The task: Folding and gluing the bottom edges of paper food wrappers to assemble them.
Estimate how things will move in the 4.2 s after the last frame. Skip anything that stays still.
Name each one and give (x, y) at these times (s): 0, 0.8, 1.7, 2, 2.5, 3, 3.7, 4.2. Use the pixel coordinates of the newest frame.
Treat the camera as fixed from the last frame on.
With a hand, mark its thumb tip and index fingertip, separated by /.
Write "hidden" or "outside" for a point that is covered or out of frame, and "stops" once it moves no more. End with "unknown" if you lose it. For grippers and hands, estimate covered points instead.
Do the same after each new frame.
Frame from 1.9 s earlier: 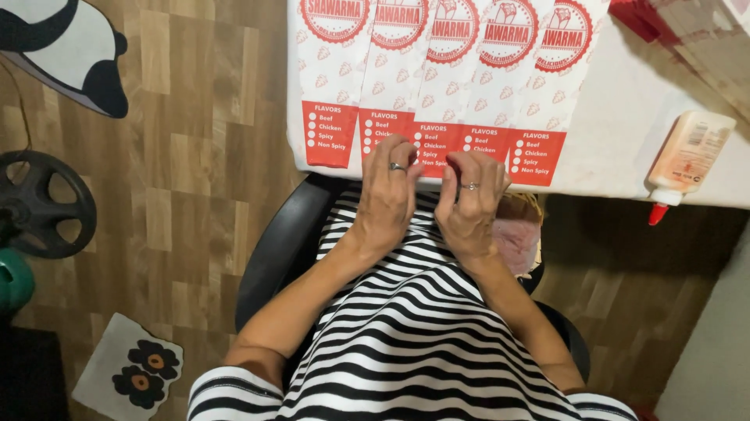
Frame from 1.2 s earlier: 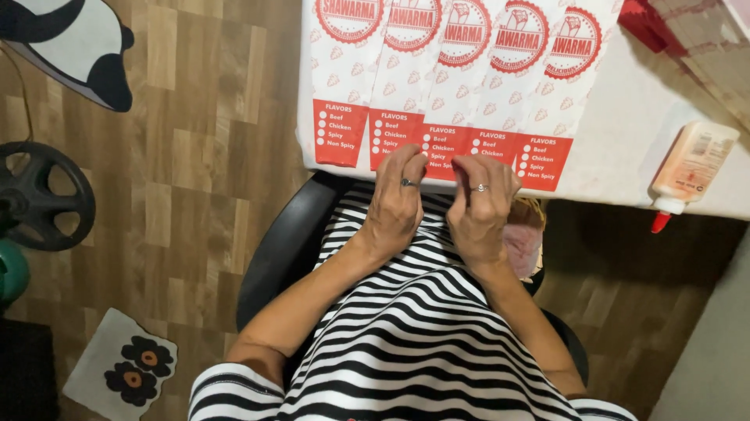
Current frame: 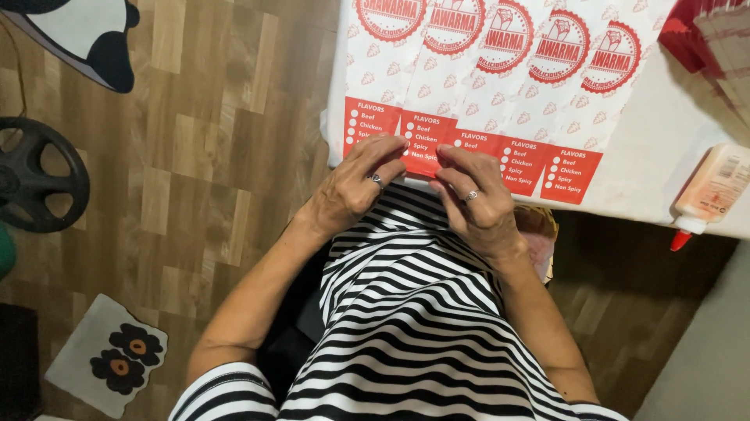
left hand: (402, 171)/(406, 162) (403, 166)/(397, 170) (418, 166)/(402, 151) (408, 161)/(400, 150) (407, 162)/(403, 150) (410, 163)/(403, 151) (350, 165)/(345, 145) (334, 165)/(343, 159)
right hand: (431, 176)/(434, 171) (435, 169)/(441, 176) (437, 167)/(439, 165) (439, 166)/(440, 165) (435, 168)/(438, 158) (431, 166)/(436, 159) (370, 169)/(376, 152) (370, 163)/(373, 159)

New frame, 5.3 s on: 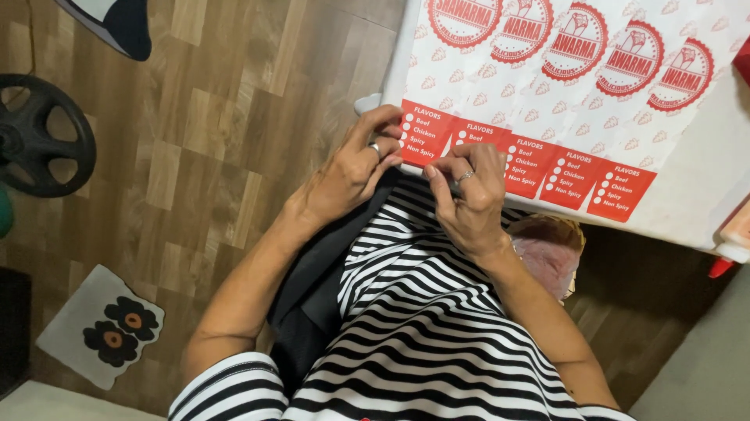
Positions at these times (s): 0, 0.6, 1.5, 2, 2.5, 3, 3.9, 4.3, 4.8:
red and white shawarma wrapper: (449, 66) (449, 65) (445, 64) (445, 62) (438, 62) (428, 54) (420, 38) stops
pink cloth: (548, 263) (548, 263) (548, 263) (548, 263) (548, 263) (548, 263) (553, 248) (543, 242) (548, 243)
left hand: (403, 158)/(397, 152) (404, 151)/(389, 148) (403, 143)/(379, 129) (396, 138)/(383, 130) (400, 140)/(381, 127) (415, 151)/(408, 138) (537, 252)/(531, 246) (512, 244)/(515, 233) (509, 251)/(523, 246)
right hand: (431, 161)/(437, 169) (427, 157)/(438, 168) (440, 166)/(428, 166) (431, 199)/(421, 187) (431, 198)/(413, 179) (480, 221)/(467, 197) (535, 254)/(547, 258) (541, 258)/(547, 256) (545, 256)/(551, 254)

